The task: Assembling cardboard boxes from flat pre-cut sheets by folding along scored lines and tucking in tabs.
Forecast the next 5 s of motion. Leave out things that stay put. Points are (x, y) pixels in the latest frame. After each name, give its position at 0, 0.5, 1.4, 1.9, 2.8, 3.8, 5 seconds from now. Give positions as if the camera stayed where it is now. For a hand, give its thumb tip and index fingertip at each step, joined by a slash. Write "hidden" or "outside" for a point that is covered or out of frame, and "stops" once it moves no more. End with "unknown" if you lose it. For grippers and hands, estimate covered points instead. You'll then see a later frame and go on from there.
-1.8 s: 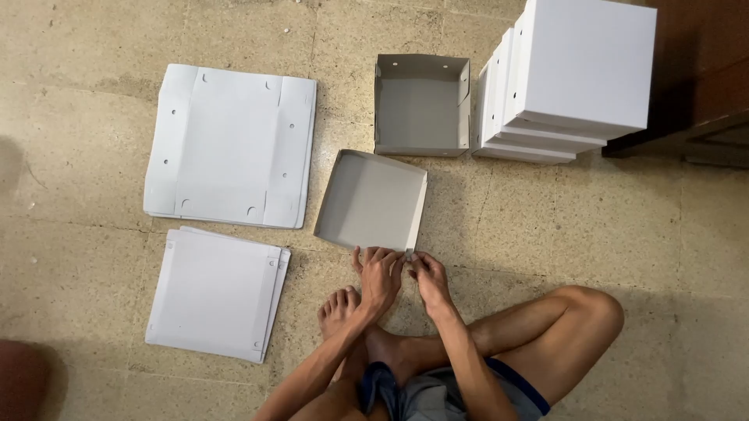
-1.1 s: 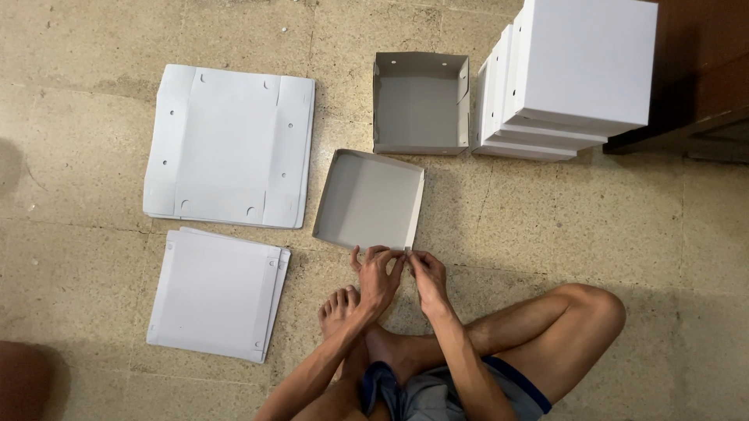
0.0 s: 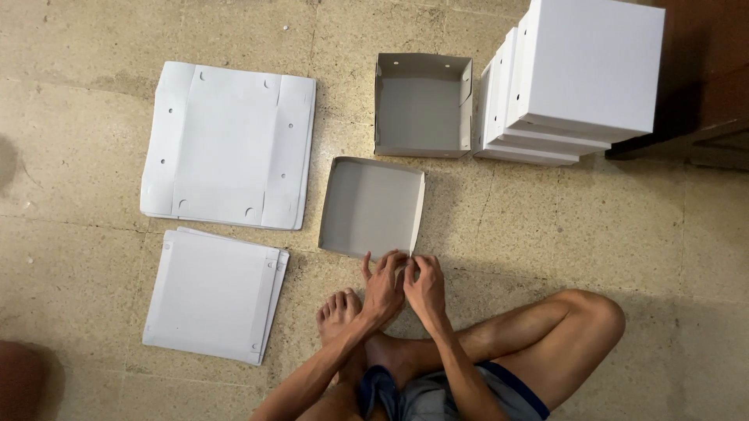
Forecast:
shallow white cardboard box lid: (372, 209) (374, 213) (381, 229) (379, 231) (388, 232) stops
left hand: (365, 312)/(351, 294) (329, 241)/(323, 237) (337, 264)/(333, 263) (335, 274)/(327, 284) (343, 268)/(333, 275) (337, 276)/(338, 238) (347, 278)/(337, 247)
right hand: (412, 261)/(409, 263) (407, 259)/(411, 273) (422, 272)/(427, 282) (421, 272)/(426, 286) (429, 273)/(437, 290) (429, 276)/(431, 246) (415, 285)/(430, 256)

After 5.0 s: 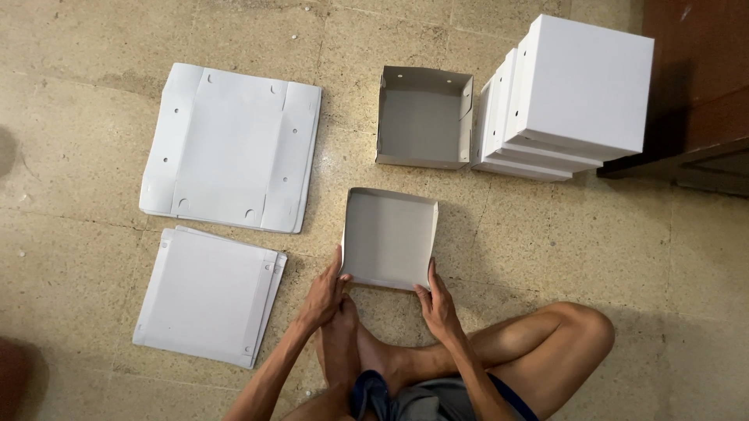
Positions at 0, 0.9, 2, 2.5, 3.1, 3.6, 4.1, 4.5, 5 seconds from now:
shallow white cardboard box lid: (390, 239) (391, 236) (387, 246) (386, 247) (389, 246) (396, 248) (392, 241) (399, 238) (430, 240)
left hand: (349, 277)/(340, 246) (356, 202)/(342, 184) (343, 202)/(354, 199) (344, 202)/(352, 204) (352, 207)/(347, 187) (357, 232)/(358, 204) (360, 230)/(350, 203) (399, 258)/(396, 230) (411, 195)/(412, 180)
right hand: (417, 286)/(432, 258) (429, 209)/(450, 194) (429, 200)/(414, 200) (426, 208)/(418, 206) (427, 209)/(428, 188) (430, 227)/(453, 205) (487, 227)/(460, 206) (436, 240)/(411, 239) (490, 230)/(465, 224)

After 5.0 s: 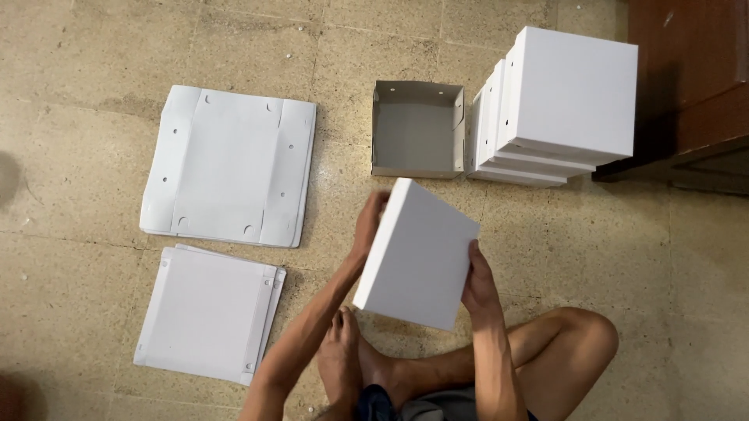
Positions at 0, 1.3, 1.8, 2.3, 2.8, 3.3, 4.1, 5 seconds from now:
shallow white cardboard box lid: (419, 255) (425, 281) (398, 248) (388, 228) stops
deep cardboard box base with holes: (418, 129) (382, 214) (383, 190) hidden hidden hidden hidden hidden
left hand: (399, 211)/(399, 197) (357, 262)/(372, 249) (349, 253)/(343, 238) (343, 231)/(337, 217) (345, 231)/(340, 219) (341, 228)/(337, 218) (354, 234)/(338, 219) (356, 171)/(360, 175)
right hand: (478, 243)/(453, 238) (483, 261)/(467, 256) (452, 227)/(444, 226) (425, 230)/(433, 208) (426, 230)/(435, 206) (428, 225)/(441, 205) (435, 236)/(428, 226) (432, 175)/(426, 187)

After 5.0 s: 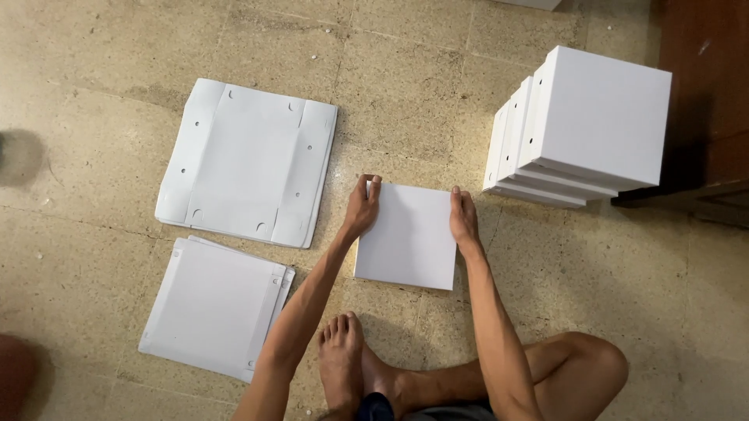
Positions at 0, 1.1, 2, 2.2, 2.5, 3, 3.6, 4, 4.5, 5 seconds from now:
shallow white cardboard box lid: (407, 235) (410, 235) (433, 172) (440, 150) (446, 137) (449, 138) (447, 141) (448, 141) (454, 130) (454, 130)
left hand: (380, 178)/(383, 182) (390, 240)/(392, 217) (412, 214)/(413, 188) (421, 189)/(422, 162) (428, 170)/(429, 144) (430, 169)/(432, 142) (429, 173)/(430, 145) (429, 174)/(430, 148) (393, 173)/(384, 141) (309, 189)/(293, 166)
right hand: (456, 189)/(448, 200) (432, 253)/(439, 231) (452, 230)/(451, 209) (461, 205)/(459, 183) (466, 190)/(465, 168) (466, 190)/(467, 167) (464, 192)/(465, 170) (465, 191)/(466, 170) (473, 304)/(432, 261) (640, 353)/(500, 322)

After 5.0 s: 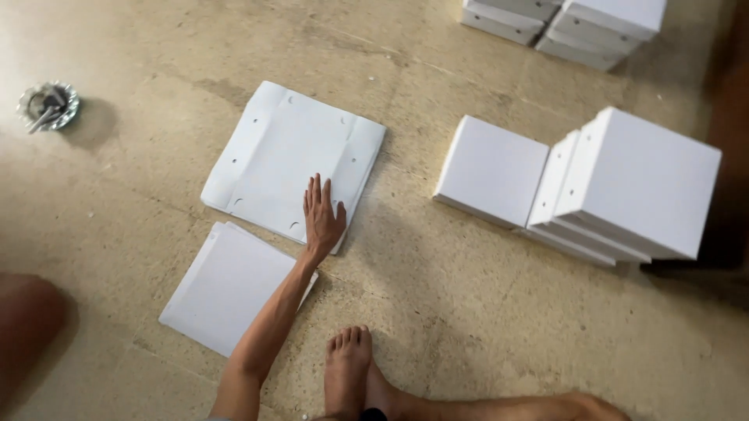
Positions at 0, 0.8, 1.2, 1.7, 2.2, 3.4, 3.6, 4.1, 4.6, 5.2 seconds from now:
pre-cut cardboard sheet with holes: (294, 164) (271, 159) (272, 161) (268, 156) (268, 158) (134, 103) (195, 129) (371, 237) (434, 278) (435, 287)
left hand: (339, 203)/(328, 179) (304, 235)/(274, 213) (317, 241)/(284, 211) (321, 238)/(284, 208) (322, 239)/(285, 208) (152, 198)/(161, 200) (182, 220)/(186, 206) (295, 254)/(301, 244) (389, 208)/(390, 201) (426, 219)/(442, 199)
right hand: outside/(544, 389) (343, 134)/(364, 109) (345, 131)/(358, 114) (341, 127)/(352, 112) (338, 119)/(346, 108) (226, 71)/(225, 12) (308, 118)/(343, 66) (449, 269)/(453, 255) (506, 340)/(509, 332) (459, 363)/(459, 351)

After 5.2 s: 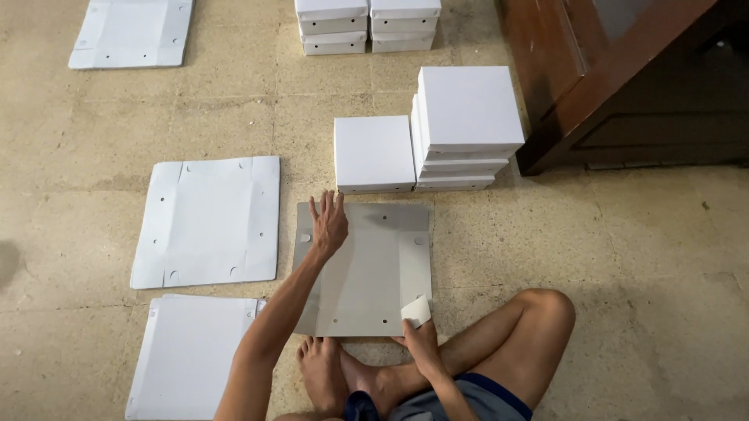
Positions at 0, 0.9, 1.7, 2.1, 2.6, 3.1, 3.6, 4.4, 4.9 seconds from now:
pre-cut cardboard sheet with holes: (363, 269) (355, 263) (348, 264) (349, 263) (348, 262) (346, 264) stops
left hand: (334, 217)/(340, 196) (395, 292)/(392, 304) (396, 289)/(392, 298) (395, 290)/(391, 301) (397, 288)/(392, 299) (397, 292)/(395, 290) (390, 298)/(396, 288) (389, 299)/(389, 296) (391, 303)/(391, 300)
right hand: (404, 321)/(405, 313) (411, 301)/(407, 296) (401, 294)/(401, 295) (402, 293)/(403, 295) (398, 295)/(401, 294) (398, 297)/(396, 296) (397, 295)/(400, 292) outside unknown

